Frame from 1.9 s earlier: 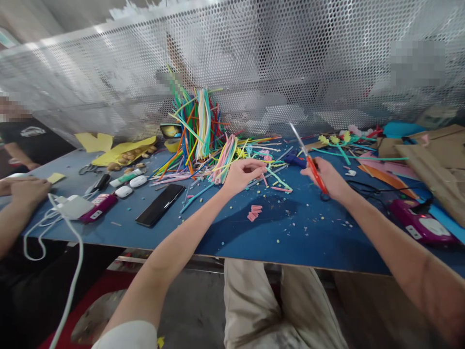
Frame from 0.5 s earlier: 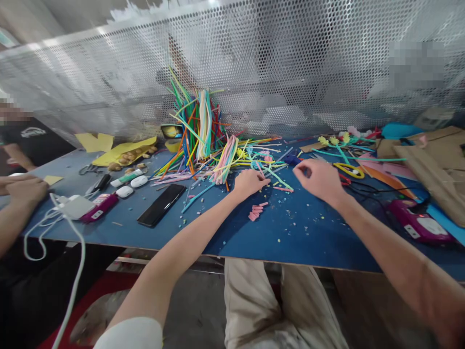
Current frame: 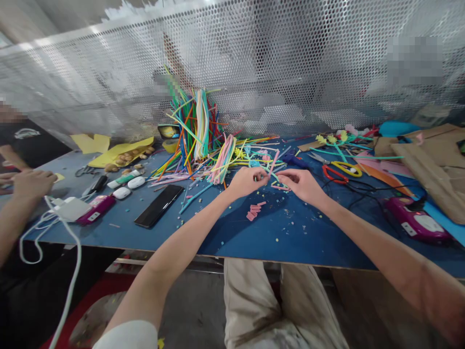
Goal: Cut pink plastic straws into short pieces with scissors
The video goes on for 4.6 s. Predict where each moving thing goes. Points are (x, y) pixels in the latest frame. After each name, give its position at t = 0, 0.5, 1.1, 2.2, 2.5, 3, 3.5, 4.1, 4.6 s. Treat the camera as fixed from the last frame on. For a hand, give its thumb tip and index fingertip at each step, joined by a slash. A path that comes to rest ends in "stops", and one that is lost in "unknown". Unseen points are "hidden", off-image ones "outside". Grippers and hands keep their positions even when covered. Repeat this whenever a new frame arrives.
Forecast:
scissors with red and yellow handles: (333, 168) (333, 168) (333, 168) (333, 168) (333, 168) (331, 168) (331, 166) (296, 173) (285, 186)
long pink straw: (273, 165) (290, 168) (291, 168) (289, 170) (288, 166) (276, 160) (270, 156) (259, 145) (279, 155)
short pink straw piece: (261, 204) (260, 203) (261, 190) (278, 183) (277, 182) (271, 174) (266, 170) (258, 162) (267, 170)
left hand: (269, 179)/(267, 181) (265, 206)/(263, 204) (265, 193)/(266, 195) (278, 187)/(279, 185) (277, 188)/(280, 185) (270, 177)/(269, 172) (266, 172)/(264, 165) (259, 164)/(260, 163) (267, 172)/(267, 173)
right hand: (279, 179)/(276, 179) (290, 173)/(289, 175) (290, 173)/(290, 174) (283, 176)/(282, 178) (282, 177)/(280, 177) (336, 172)/(344, 167) (334, 171)/(344, 169) (289, 181)/(299, 178) (278, 195)/(287, 193)

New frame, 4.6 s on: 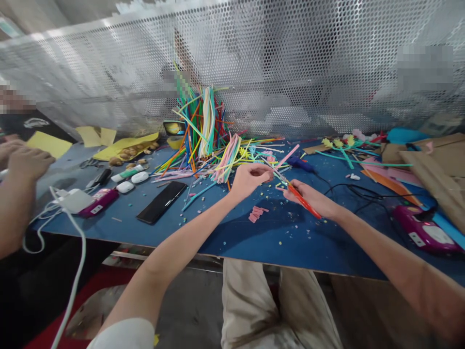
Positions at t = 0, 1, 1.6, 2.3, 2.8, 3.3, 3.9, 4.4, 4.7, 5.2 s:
scissors with red and yellow handles: (292, 188) (315, 166) (336, 165) (334, 172) stops
long pink straw: (287, 157) hidden (267, 166) (290, 176) (296, 176) (297, 176) (295, 178) (292, 182) stops
short pink straw piece: (273, 172) (267, 191) hidden hidden hidden hidden hidden hidden hidden hidden
left hand: (274, 174)/(274, 174) (268, 193)/(268, 194) (271, 169)/(262, 174) (280, 179)/(277, 185) (262, 210)/(260, 208) (261, 203)/(259, 204) (268, 198)/(271, 199) (277, 180)/(276, 177) (281, 186)/(281, 179) (284, 190)/(284, 182)
right hand: (284, 197)/(293, 196) (307, 174)/(316, 173) (331, 166)/(347, 165) (291, 181)/(284, 177) (299, 179)/(290, 180) (300, 179)/(291, 181) (297, 181)/(289, 182) (293, 183)/(289, 183) (289, 184)/(289, 182) (287, 186)/(286, 185)

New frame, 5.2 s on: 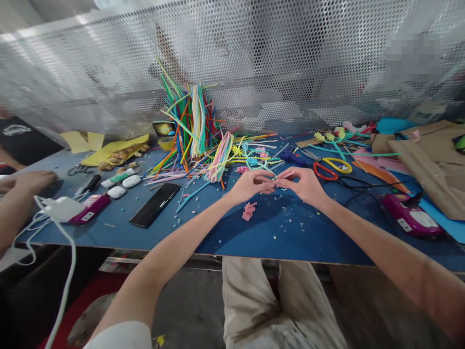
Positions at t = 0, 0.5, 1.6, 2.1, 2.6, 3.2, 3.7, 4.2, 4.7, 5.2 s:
scissors with red and yellow handles: (324, 166) (320, 165) (304, 157) (291, 167) (295, 163) (311, 161) stops
long pink straw: (281, 178) (273, 166) (271, 161) (272, 163) (273, 164) (274, 189) stops
left hand: (276, 186)/(276, 178) (270, 179)/(271, 176) (268, 174)/(267, 172) (269, 176)/(268, 173) (270, 177)/(269, 175) (265, 191)/(267, 189) stops
right hand: (278, 182)/(278, 181) (319, 164)/(323, 157) (291, 165)/(296, 164) (282, 178)/(286, 174) (284, 176)/(289, 172) (295, 165)/(303, 166) stops

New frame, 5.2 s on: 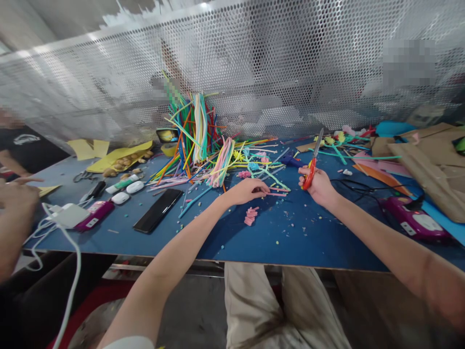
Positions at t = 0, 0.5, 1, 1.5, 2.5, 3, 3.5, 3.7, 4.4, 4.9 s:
scissors with red and yellow handles: (313, 164) (313, 163) (313, 164) (312, 164) (323, 150) (333, 144) (327, 145) (319, 154) (295, 171) (291, 187)
long pink straw: (275, 194) (275, 195) (275, 194) (275, 194) (276, 192) (276, 194) (270, 173) (266, 167) (262, 161) (268, 163)
left hand: (267, 195)/(269, 194) (266, 195)/(270, 194) (266, 195)/(270, 194) (267, 195)/(270, 193) (267, 194)/(268, 194) (265, 193)/(268, 195) (266, 180)/(269, 183) (265, 176)/(268, 180) (263, 172)/(265, 171) (266, 176)/(261, 168)
right hand: (297, 169)/(304, 169) (297, 170)/(304, 169) (297, 170)/(304, 169) (297, 170)/(305, 169) (312, 155)/(317, 161) (319, 149)/(327, 155) (313, 152)/(322, 155) (308, 161)/(319, 161) (293, 183)/(299, 174) (282, 195)/(294, 193)

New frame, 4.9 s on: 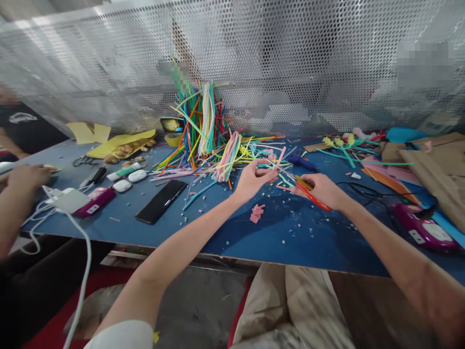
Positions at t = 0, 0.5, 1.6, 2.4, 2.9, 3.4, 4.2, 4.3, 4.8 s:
scissors with red and yellow handles: (301, 186) (302, 187) (299, 188) (294, 185) (327, 164) (330, 161) (335, 169) stops
long pink straw: (280, 160) (279, 161) (286, 163) hidden hidden hidden (286, 176) (286, 180) (286, 185)
left hand: (277, 173)/(271, 165) (277, 173)/(275, 166) (276, 174)/(270, 157) (274, 172)/(269, 158) (270, 201)/(270, 201) (252, 164)/(248, 165) (284, 179)/(284, 179) (284, 182)/(284, 183) (281, 190)/(281, 189)
right hand: (291, 194)/(303, 193) (291, 194)/(307, 193) (288, 196)/(297, 195) (290, 194)/(295, 194) (323, 169)/(330, 170) (326, 167)/(337, 166) (291, 179)/(288, 179) (293, 179)/(290, 180) (289, 186)/(286, 187)

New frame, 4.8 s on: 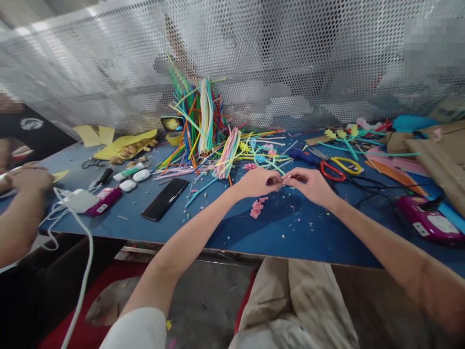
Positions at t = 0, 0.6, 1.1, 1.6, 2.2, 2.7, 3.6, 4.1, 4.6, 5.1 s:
scissors with red and yellow handles: (332, 164) (332, 164) (332, 164) (332, 164) (332, 164) (320, 169) (298, 180) (295, 180) stops
long pink straw: (285, 179) (298, 173) (296, 175) (287, 174) (287, 171) (278, 163) (276, 156) (278, 161) hidden hidden
left hand: (280, 185)/(280, 184) (261, 200)/(263, 202) (263, 190)/(266, 189) (286, 180)/(289, 180) (284, 180)/(286, 177) (279, 170)/(278, 168) (273, 164)/(274, 164) (275, 168)/(276, 168) stops
right hand: (287, 180)/(284, 181) (299, 172)/(298, 174) (299, 172)/(297, 174) (290, 170)/(287, 168) (310, 159)/(308, 158) unknown

